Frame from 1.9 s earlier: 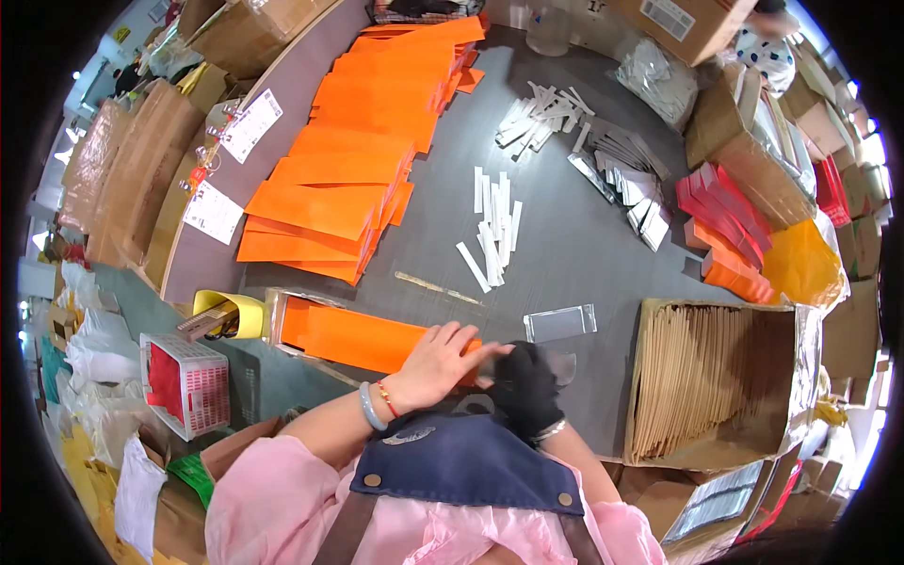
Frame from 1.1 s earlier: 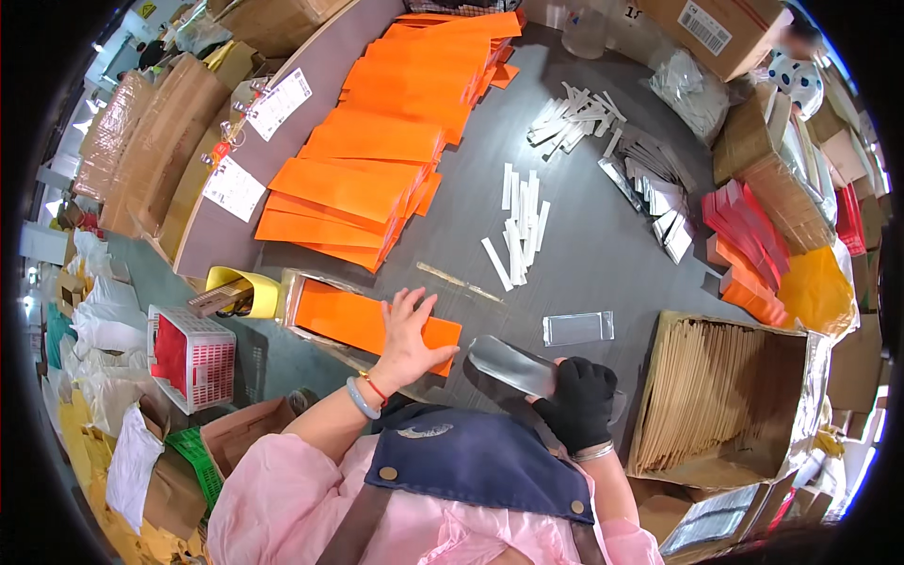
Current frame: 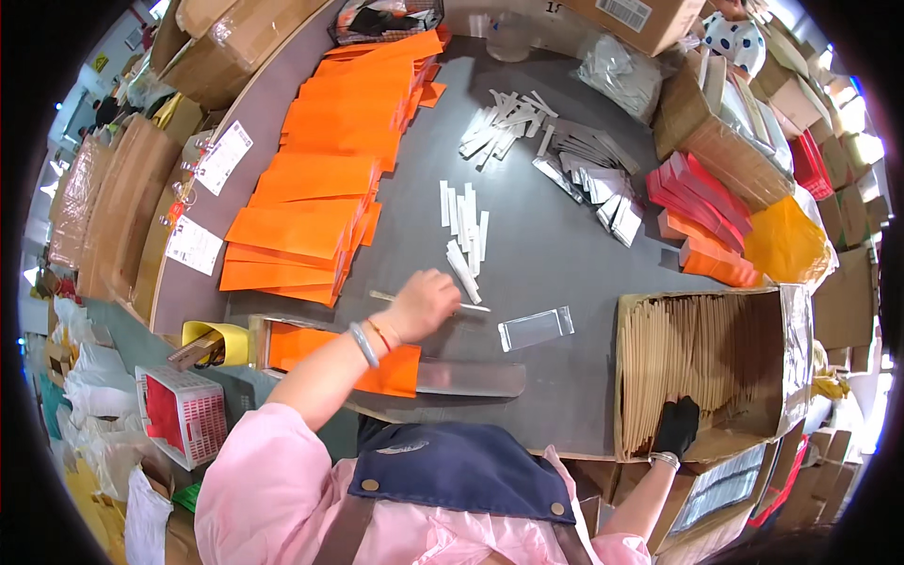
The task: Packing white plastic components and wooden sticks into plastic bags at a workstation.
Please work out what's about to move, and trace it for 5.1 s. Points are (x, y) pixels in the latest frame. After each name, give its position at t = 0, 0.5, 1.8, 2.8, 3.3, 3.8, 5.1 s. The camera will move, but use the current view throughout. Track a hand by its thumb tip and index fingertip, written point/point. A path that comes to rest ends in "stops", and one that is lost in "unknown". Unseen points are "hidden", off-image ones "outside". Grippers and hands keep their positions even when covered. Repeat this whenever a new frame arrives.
long metal guide blade: (466, 379) (466, 379) (483, 370) (474, 381) stops
pile of white wrapped toothpicks: (504, 126) (504, 126) (504, 126) (504, 126) (504, 126) (492, 128) (436, 227)
pile of silver foil packets: (596, 174) (596, 174) (596, 174) (596, 174) (585, 180) (563, 196) (513, 287)
orange paper sleeve: (346, 360) (346, 360) (342, 338) (286, 225) stops
left hand: (458, 307)/(453, 303) (523, 341)/(517, 324) (422, 369)/(429, 361) (424, 364)/(409, 312) (502, 239)/(510, 201) (537, 144)/(535, 128) (479, 150)/(478, 150)
right hand: (673, 398)/(682, 395) (678, 402)/(686, 397) (498, 397)/(513, 359) (478, 341)/(484, 294) (595, 169)/(603, 144) (552, 187)/(568, 169) (594, 311)/(595, 295)

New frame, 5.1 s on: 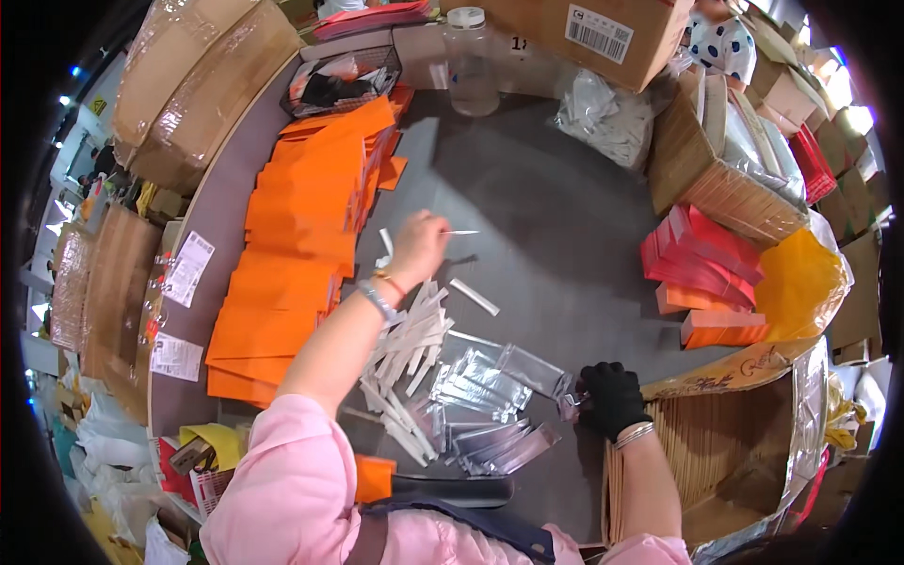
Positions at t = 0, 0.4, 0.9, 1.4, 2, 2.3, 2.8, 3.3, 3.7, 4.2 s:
long metal guide blade: (446, 490) (446, 490) (446, 490) (446, 490) (446, 490) (446, 490) (446, 490) (474, 488) (452, 504) (438, 505)
orange paper sleeve: (346, 473) (346, 473) (346, 473) (346, 473) (346, 473) (316, 476) (329, 478) (249, 362) stops
silver foil packet: hidden hidden hidden (502, 444) (451, 485) (432, 487) hidden hidden hidden hidden
white wrapped toothpick: (458, 232) (420, 289) (466, 451) (497, 441) (441, 489) hidden hidden hidden hidden hidden
pair of wooden chopsticks: hidden hidden (553, 507) (553, 457) (514, 477) (458, 488) hidden hidden hidden hidden
left hand: (446, 236)/(445, 235) (406, 301)/(402, 297) (461, 453)/(453, 449) (483, 442)/(482, 435) (425, 488)/(425, 476) (402, 502)/(400, 470) (427, 497)/(431, 469) (343, 441)/(335, 416) (402, 482)/(364, 434) (398, 438)/(397, 434)
right hand: (581, 405)/(583, 387) (579, 410)/(576, 398) (562, 454)/(575, 440) (555, 499)/(566, 497) (537, 491)/(534, 485) (514, 493)/(508, 479) (430, 502)/(436, 479) (489, 509)/(506, 478) (461, 517)/(474, 483) (560, 485)/(571, 479)

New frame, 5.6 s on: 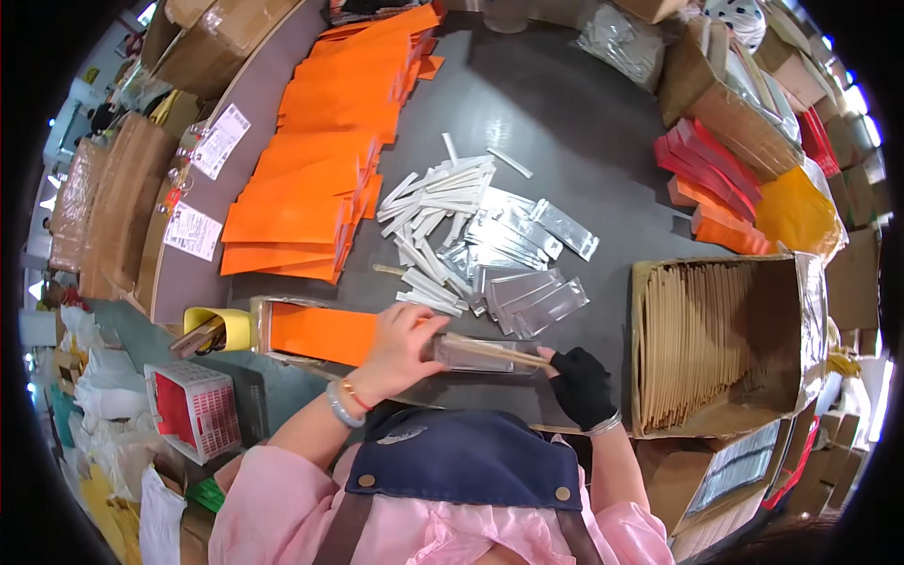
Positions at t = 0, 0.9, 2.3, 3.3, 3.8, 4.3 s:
orange paper sleeve: (346, 336) (333, 310) (278, 236) stops
silver foil packet: hidden hidden hidden (539, 302) (477, 357) hidden
pair of wooden chopsticks: hidden hidden hidden (749, 319) (502, 334) (489, 348)
left hand: (443, 367)/(445, 331) (417, 344)/(426, 336) (424, 291)/(422, 293) (535, 309)/(531, 304) (450, 369)/(452, 345) (451, 376)/(460, 329)
right hand: (557, 363)/(548, 348) (507, 380)/(522, 343) (695, 370)/(704, 361) (714, 368)/(714, 366) (558, 363)/(552, 346) (519, 356)/(522, 342)

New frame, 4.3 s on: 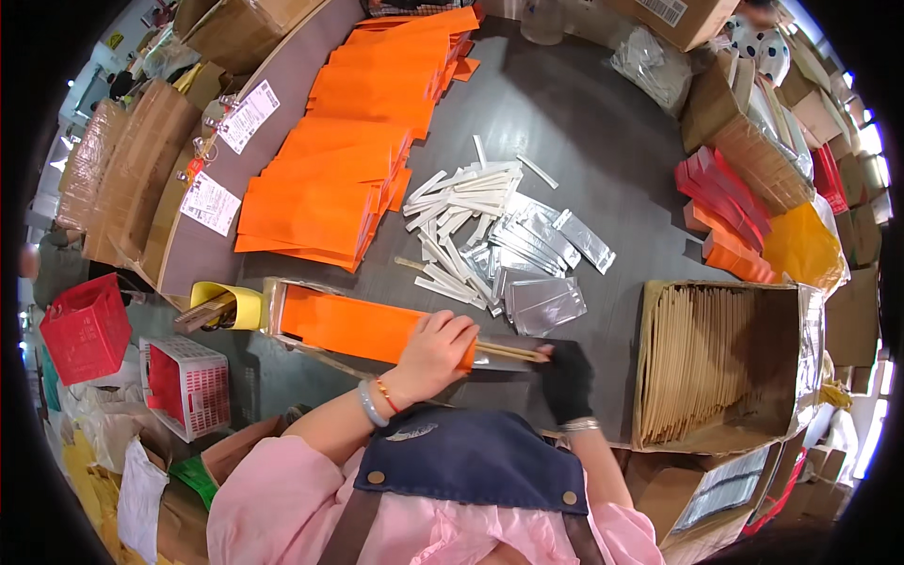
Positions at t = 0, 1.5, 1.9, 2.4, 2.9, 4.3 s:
orange paper sleeve: (379, 332) (301, 214) (301, 214) (301, 214) (301, 214) hidden
orange paper sleeve: hidden (355, 326) (355, 326) (355, 326) (359, 328) (298, 214)
silver foil packet: hidden hidden (540, 300) (549, 294) (483, 357) hidden
left hand: (462, 375)/(477, 329) (435, 294)/(434, 285) (514, 320)/(505, 315) (520, 322)/(512, 311) (443, 377)/(452, 332) (445, 348)/(412, 293)
right hand: (531, 361)/(535, 348) (558, 356)/(576, 332) (689, 393)/(696, 390) (702, 397)/(708, 391) (543, 375)/(540, 360) (506, 388)/(525, 347)

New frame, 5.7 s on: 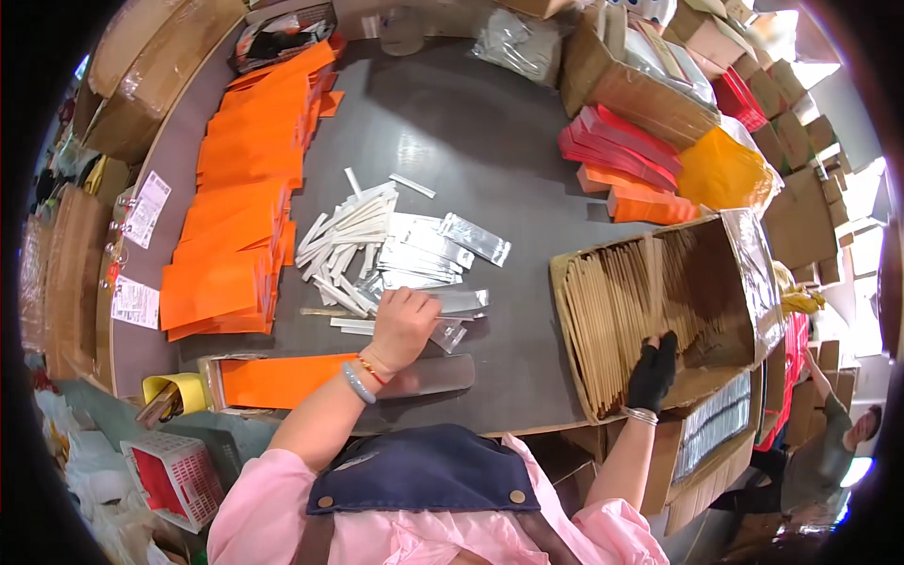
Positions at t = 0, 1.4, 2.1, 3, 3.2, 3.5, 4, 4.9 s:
orange paper sleeve: (290, 381) (278, 375) (196, 304) stops
orange paper sleeve: hidden hidden (280, 381) (285, 381) (285, 381) (285, 381) (285, 381) (304, 377)
white wrapped toothpick: hidden hidden hidden (368, 311) (372, 314) (437, 301) (440, 325) hidden
left hand: (437, 325)/(435, 312) (371, 384)/(377, 376) (373, 380)/(332, 335) (358, 324)/(351, 320) (362, 323)/(354, 320) (419, 315)/(417, 302) (424, 342)/(417, 330) (406, 390)/(408, 354)
right hand: (650, 340)/(651, 336) (440, 393)/(443, 353) (432, 403)/(438, 360) (639, 345)/(653, 336) (632, 347)/(641, 340) (631, 344)/(637, 339) (643, 345)/(649, 336) (408, 387)/(415, 363)

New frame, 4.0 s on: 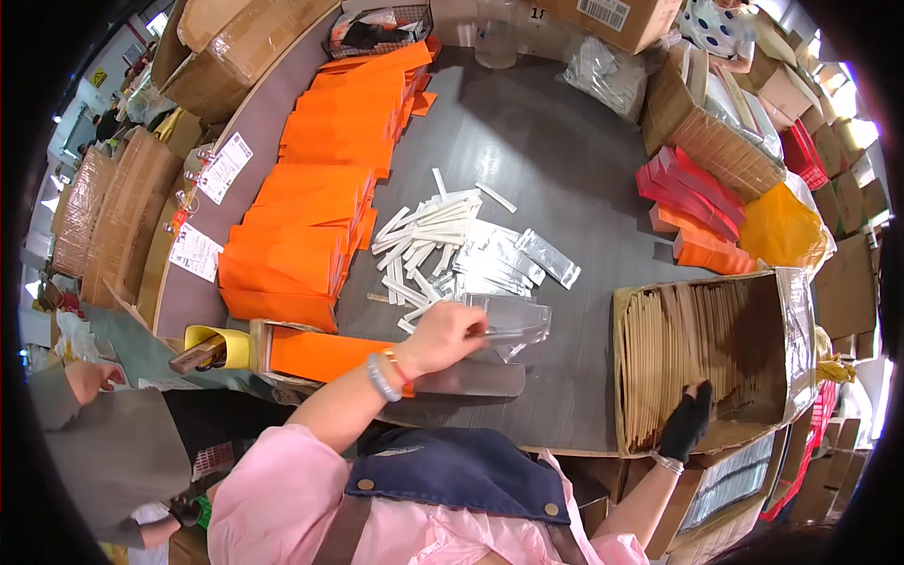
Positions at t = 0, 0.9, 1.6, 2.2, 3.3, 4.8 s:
long metal guide blade: (469, 379) (469, 379) (499, 372) (446, 377) (475, 381) (504, 357)
orange paper sleeve: (339, 357) (358, 360) (269, 278) (269, 278) (269, 278) hidden
orange paper sleeve: hidden hidden (334, 358) (333, 359) (333, 359) (289, 270)
left hand: (481, 348)/(477, 336) (453, 391)/(463, 358) (417, 372)/(393, 327) (425, 340)/(417, 316) (503, 334)/(499, 325) (358, 314)/(363, 298)
right hand: (682, 388)/(689, 381) (456, 389)/(468, 367) (504, 401)/(524, 363) (467, 389)/(479, 352) (683, 390)/(691, 383) (503, 392)/(520, 354)

